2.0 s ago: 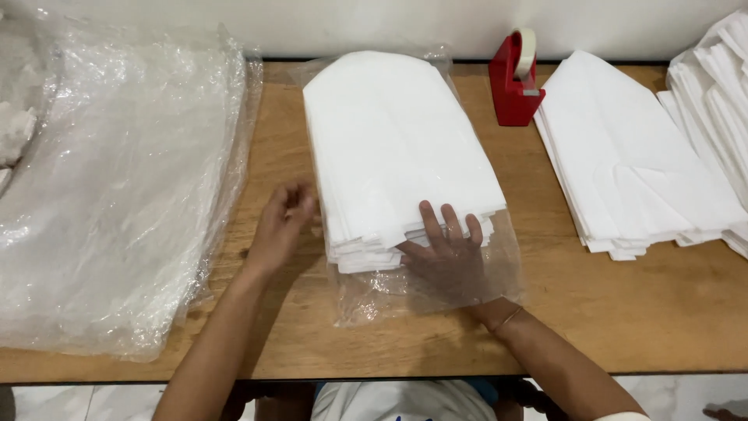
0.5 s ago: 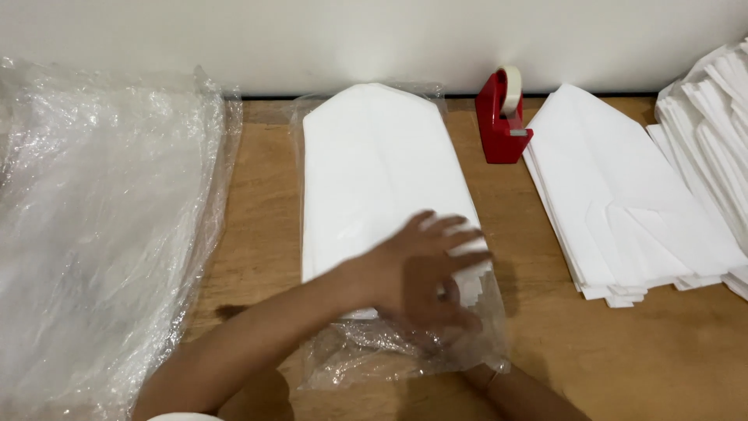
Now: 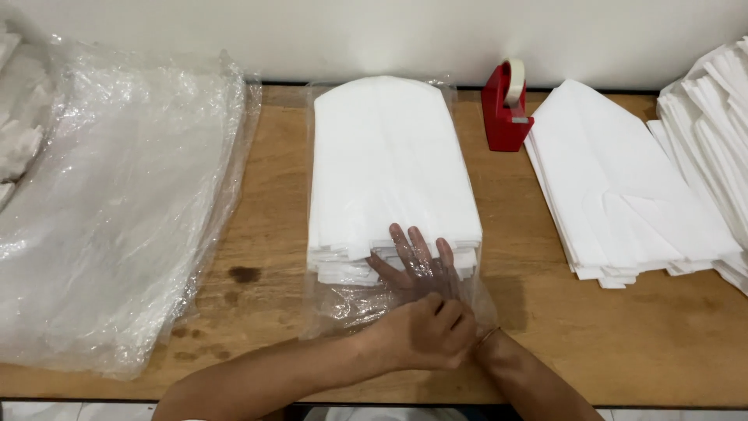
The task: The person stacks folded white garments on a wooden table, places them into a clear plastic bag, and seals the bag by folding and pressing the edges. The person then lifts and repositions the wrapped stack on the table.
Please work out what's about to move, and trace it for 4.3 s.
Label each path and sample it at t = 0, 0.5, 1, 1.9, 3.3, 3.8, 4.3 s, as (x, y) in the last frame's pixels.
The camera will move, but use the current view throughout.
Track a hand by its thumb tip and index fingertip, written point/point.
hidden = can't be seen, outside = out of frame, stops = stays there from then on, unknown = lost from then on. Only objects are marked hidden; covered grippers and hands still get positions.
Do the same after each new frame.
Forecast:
stack of folded white garments: (392, 175) (387, 179) (382, 168) (385, 163) (393, 160) (390, 157) (387, 155)
clear plastic bag: (394, 205) (390, 208) (387, 199) (390, 186) (394, 187) (391, 199) (389, 189)
left hand: (458, 322)/(457, 326) (396, 318)/(391, 325) (391, 320)/(396, 314) (460, 282)/(459, 281) (418, 75)/(401, 70) (345, 42)/(349, 51) (309, 71)/(325, 79)
right hand: (377, 273)/(368, 254) (372, 270)/(370, 251) (377, 256)/(367, 232) (373, 262)/(370, 240) (374, 288)/(371, 237) unknown

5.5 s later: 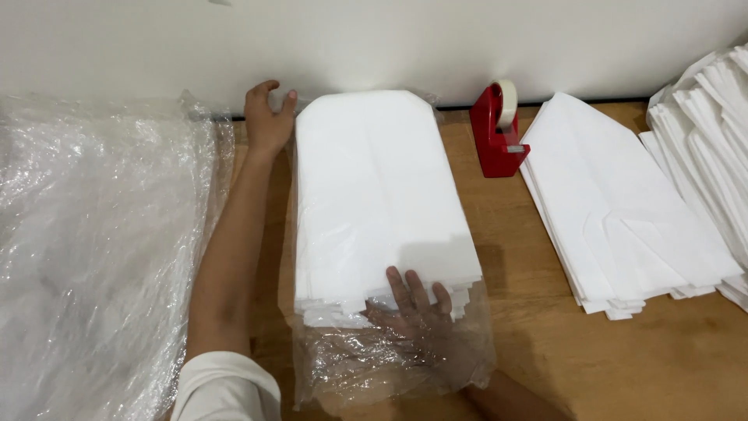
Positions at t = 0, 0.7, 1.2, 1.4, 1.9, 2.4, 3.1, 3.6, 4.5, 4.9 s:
stack of folded white garments: (380, 205) (374, 225) (370, 226) (370, 221) (370, 230) stops
clear plastic bag: (385, 240) (379, 256) (374, 264) (374, 263) (375, 271) (376, 264) (377, 257) (375, 279) (376, 246) (377, 255)
left hand: (291, 92)/(278, 83) (411, 388)/(409, 385) (412, 405)/(407, 400) (359, 388)/(359, 377) (374, 406)/(370, 396) (382, 415)/(391, 404) (356, 391)/(359, 386) (391, 413)/(392, 397) (372, 348)/(380, 336) (383, 356)/(380, 337)
right hand: (390, 294)/(361, 301) (364, 347)/(346, 328) (385, 299)/(335, 325) (364, 321)/(339, 313) (348, 320)/(327, 326) (357, 304)/(330, 314) (357, 306)/(334, 306) (350, 322)/(328, 316) (383, 355)/(377, 312) (397, 372)/(397, 347)

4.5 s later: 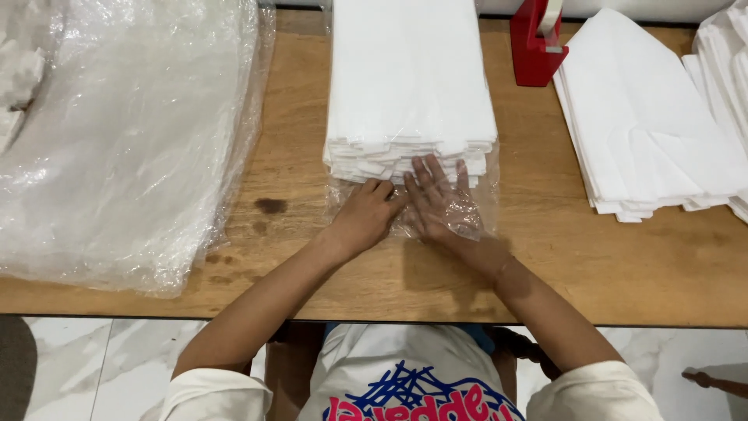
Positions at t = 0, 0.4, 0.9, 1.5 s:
left hand: (393, 213)/(401, 206) (403, 219)/(401, 205) (381, 220)/(383, 195) (381, 229)/(378, 188)
right hand: (404, 213)/(402, 175) (419, 215)/(421, 194) (433, 213)/(433, 198) (436, 223)/(438, 188)

